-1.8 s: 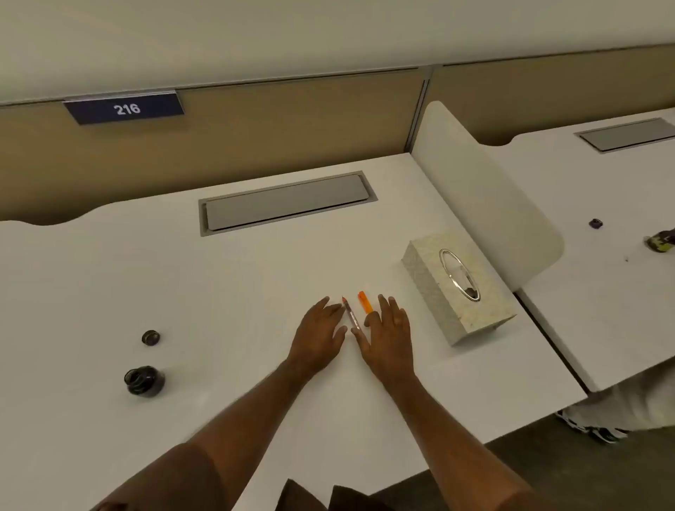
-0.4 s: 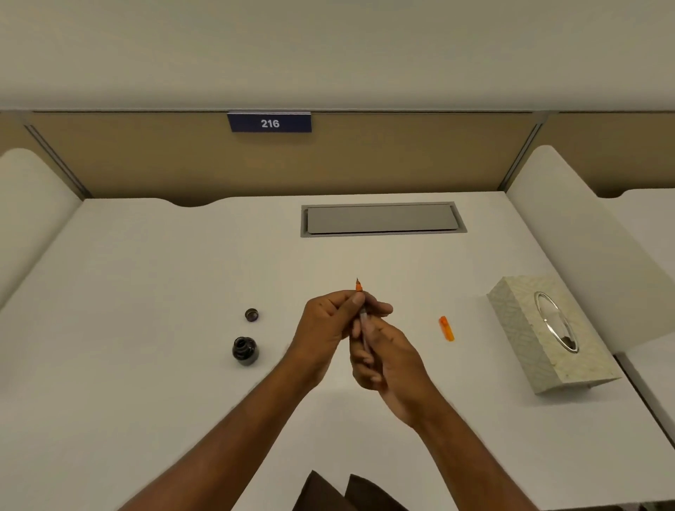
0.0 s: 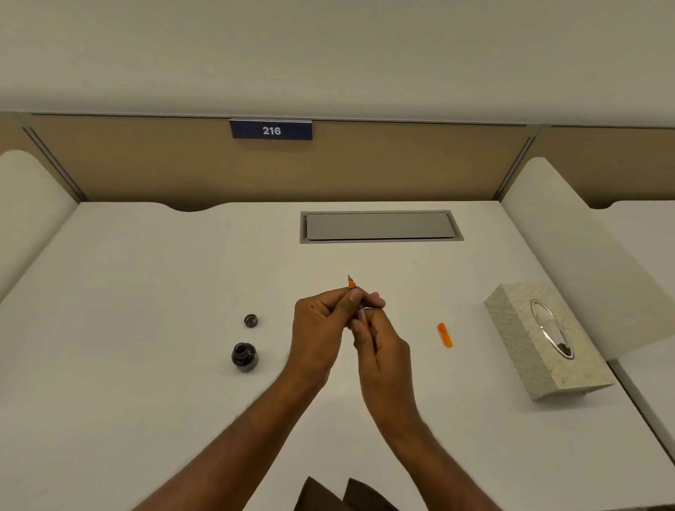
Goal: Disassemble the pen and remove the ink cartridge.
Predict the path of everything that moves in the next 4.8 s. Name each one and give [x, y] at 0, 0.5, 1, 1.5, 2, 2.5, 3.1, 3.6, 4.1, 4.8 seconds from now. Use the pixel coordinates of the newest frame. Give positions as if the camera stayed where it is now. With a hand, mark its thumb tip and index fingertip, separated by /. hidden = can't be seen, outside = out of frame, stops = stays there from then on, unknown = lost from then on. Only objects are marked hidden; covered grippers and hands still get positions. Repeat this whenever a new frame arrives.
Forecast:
pen nib section with ink cartridge: [354, 291] [352, 286] [353, 287] [354, 288] [356, 289] [359, 293] [351, 297] [338, 305] [347, 319] [349, 322]
silver pen barrel: [363, 316] [360, 333] [361, 315] [363, 320] [367, 339] [369, 340] [370, 354] [407, 379] [428, 352] [425, 353]
left hand: [354, 290]/[375, 296] [348, 281]/[370, 290] [349, 279]/[370, 284] [351, 287]/[372, 292] [352, 288]/[371, 293] [356, 292]/[371, 294] [344, 286]/[360, 288] [329, 288]/[343, 288] [338, 300]/[353, 302] [341, 304]/[354, 308]
right hand: [354, 326]/[348, 309] [362, 304]/[340, 311] [353, 315]/[348, 309] [356, 314]/[348, 308] [367, 311]/[349, 317] [375, 309]/[353, 319] [364, 331]/[354, 332] [397, 358]/[400, 363] [425, 349]/[429, 354] [422, 351]/[430, 355]

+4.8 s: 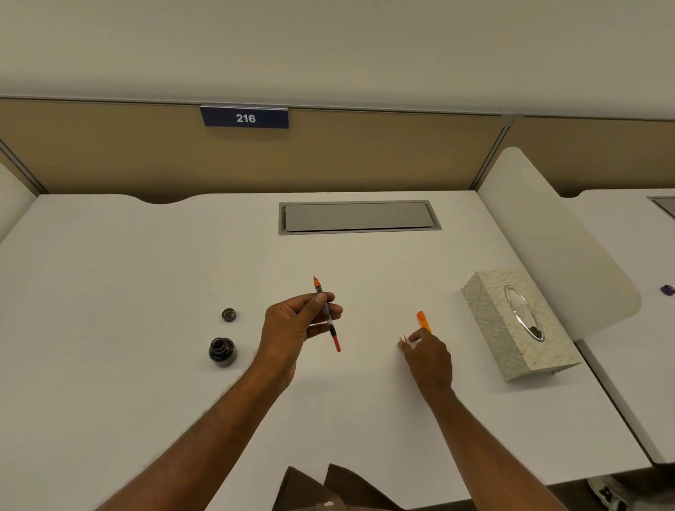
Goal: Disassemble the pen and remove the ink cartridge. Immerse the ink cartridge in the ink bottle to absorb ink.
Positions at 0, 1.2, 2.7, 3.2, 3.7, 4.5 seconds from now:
pen nib section with ink cartridge: [327, 313] [301, 305] [219, 290] [215, 318] [210, 332] [223, 336]
left hand: [319, 295]/[333, 298] [292, 288]/[304, 286] [209, 282]/[218, 283] [187, 328]/[178, 307] [224, 345]/[223, 321] [228, 336]/[234, 325]
right hand: [401, 339]/[409, 343] [332, 311]/[315, 327] [255, 295]/[244, 295] [233, 301]/[232, 303] [222, 321]/[221, 319] [224, 331]/[221, 331]

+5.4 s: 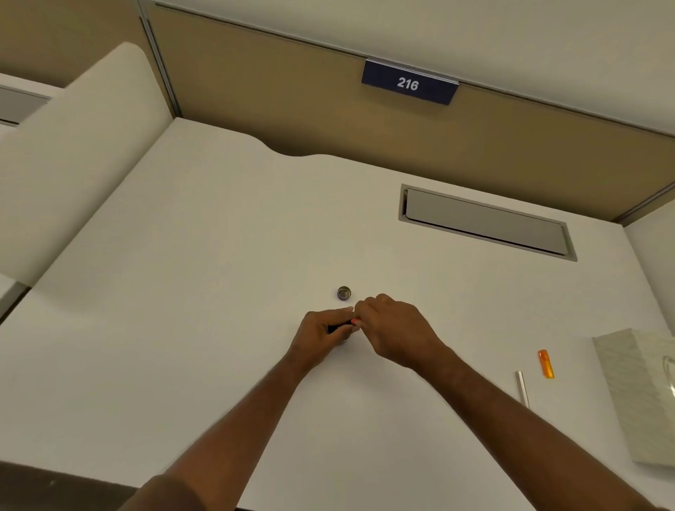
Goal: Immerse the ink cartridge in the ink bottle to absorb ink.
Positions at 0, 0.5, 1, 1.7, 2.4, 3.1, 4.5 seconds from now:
left hand: [354, 324]/[361, 312] [354, 323]/[366, 318] [354, 321]/[361, 325] [354, 321]/[361, 325] [355, 322]/[363, 324] [354, 323]/[359, 334] [354, 323]/[361, 332]

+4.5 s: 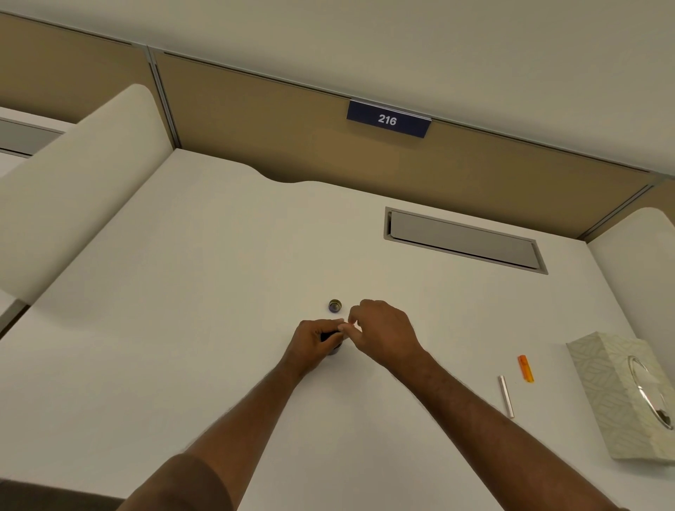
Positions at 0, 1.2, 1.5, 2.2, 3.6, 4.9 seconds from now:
right hand: [344, 319]/[351, 320] [346, 320]/[345, 311] [356, 327]/[351, 321] [350, 330]/[351, 325] stops

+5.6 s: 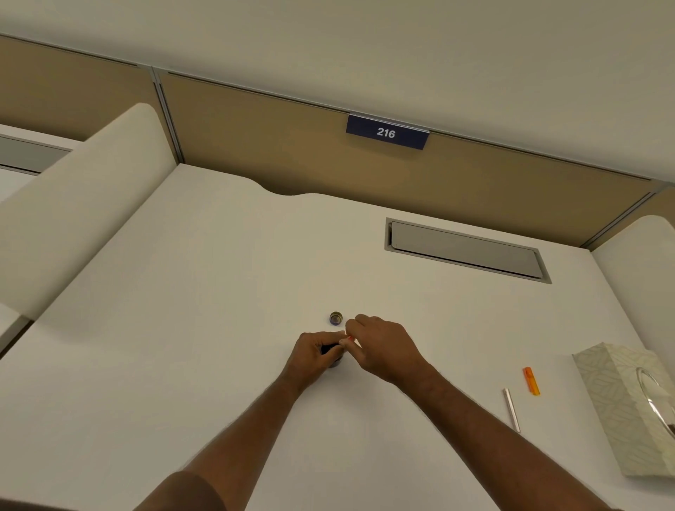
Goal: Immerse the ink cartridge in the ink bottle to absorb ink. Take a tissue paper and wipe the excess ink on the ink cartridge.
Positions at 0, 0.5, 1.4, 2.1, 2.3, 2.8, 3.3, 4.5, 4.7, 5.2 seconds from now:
pen nib section with ink cartridge: [345, 341] [341, 343] [344, 338] [355, 333] [363, 331] [395, 304] [454, 317] [552, 355] [557, 359] [560, 361]
left hand: [347, 339]/[352, 350] [344, 342]/[350, 351] [349, 342]/[354, 333] [343, 360]/[339, 317] [342, 370]/[339, 318] [351, 310]/[335, 285] [452, 316]/[455, 312] [549, 345]/[554, 347] [554, 347]/[558, 349] [560, 352]/[561, 354]
right hand: [345, 338]/[354, 335] [346, 334]/[352, 335] [346, 332]/[352, 330] [374, 324]/[381, 329] [385, 325]/[391, 333] [418, 324]/[409, 332] [467, 343]/[455, 349] outside [673, 393]/outside outside

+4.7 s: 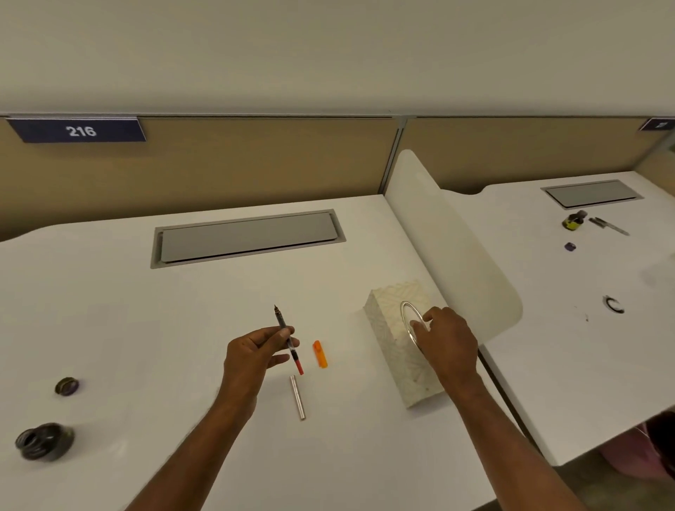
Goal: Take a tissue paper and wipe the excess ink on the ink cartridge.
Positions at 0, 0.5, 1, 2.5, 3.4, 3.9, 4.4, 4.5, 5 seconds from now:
pen nib section with ink cartridge: [289, 340] [292, 342] [244, 355] [130, 370] [120, 382] [107, 388] [99, 396] [103, 393] [107, 382]
white tissue paper: hidden [421, 305] [340, 298] [153, 324] [120, 324] [76, 300] [88, 304] [115, 271] [123, 320]
left hand: [283, 329]/[290, 329] [288, 333]/[294, 333] [239, 345]/[248, 343] [126, 352]/[139, 354] [121, 368]/[129, 377] [106, 368]/[117, 371] [100, 368]/[107, 373] [103, 370]/[110, 372] [105, 357]/[116, 362]
right hand: [415, 321]/[425, 321] [431, 315]/[437, 328] [354, 301]/[348, 302] [157, 325]/[158, 321] [133, 332]/[117, 315] [117, 304]/[82, 280] [124, 306]/[78, 298] [156, 277]/[130, 244] [145, 318]/[136, 302]

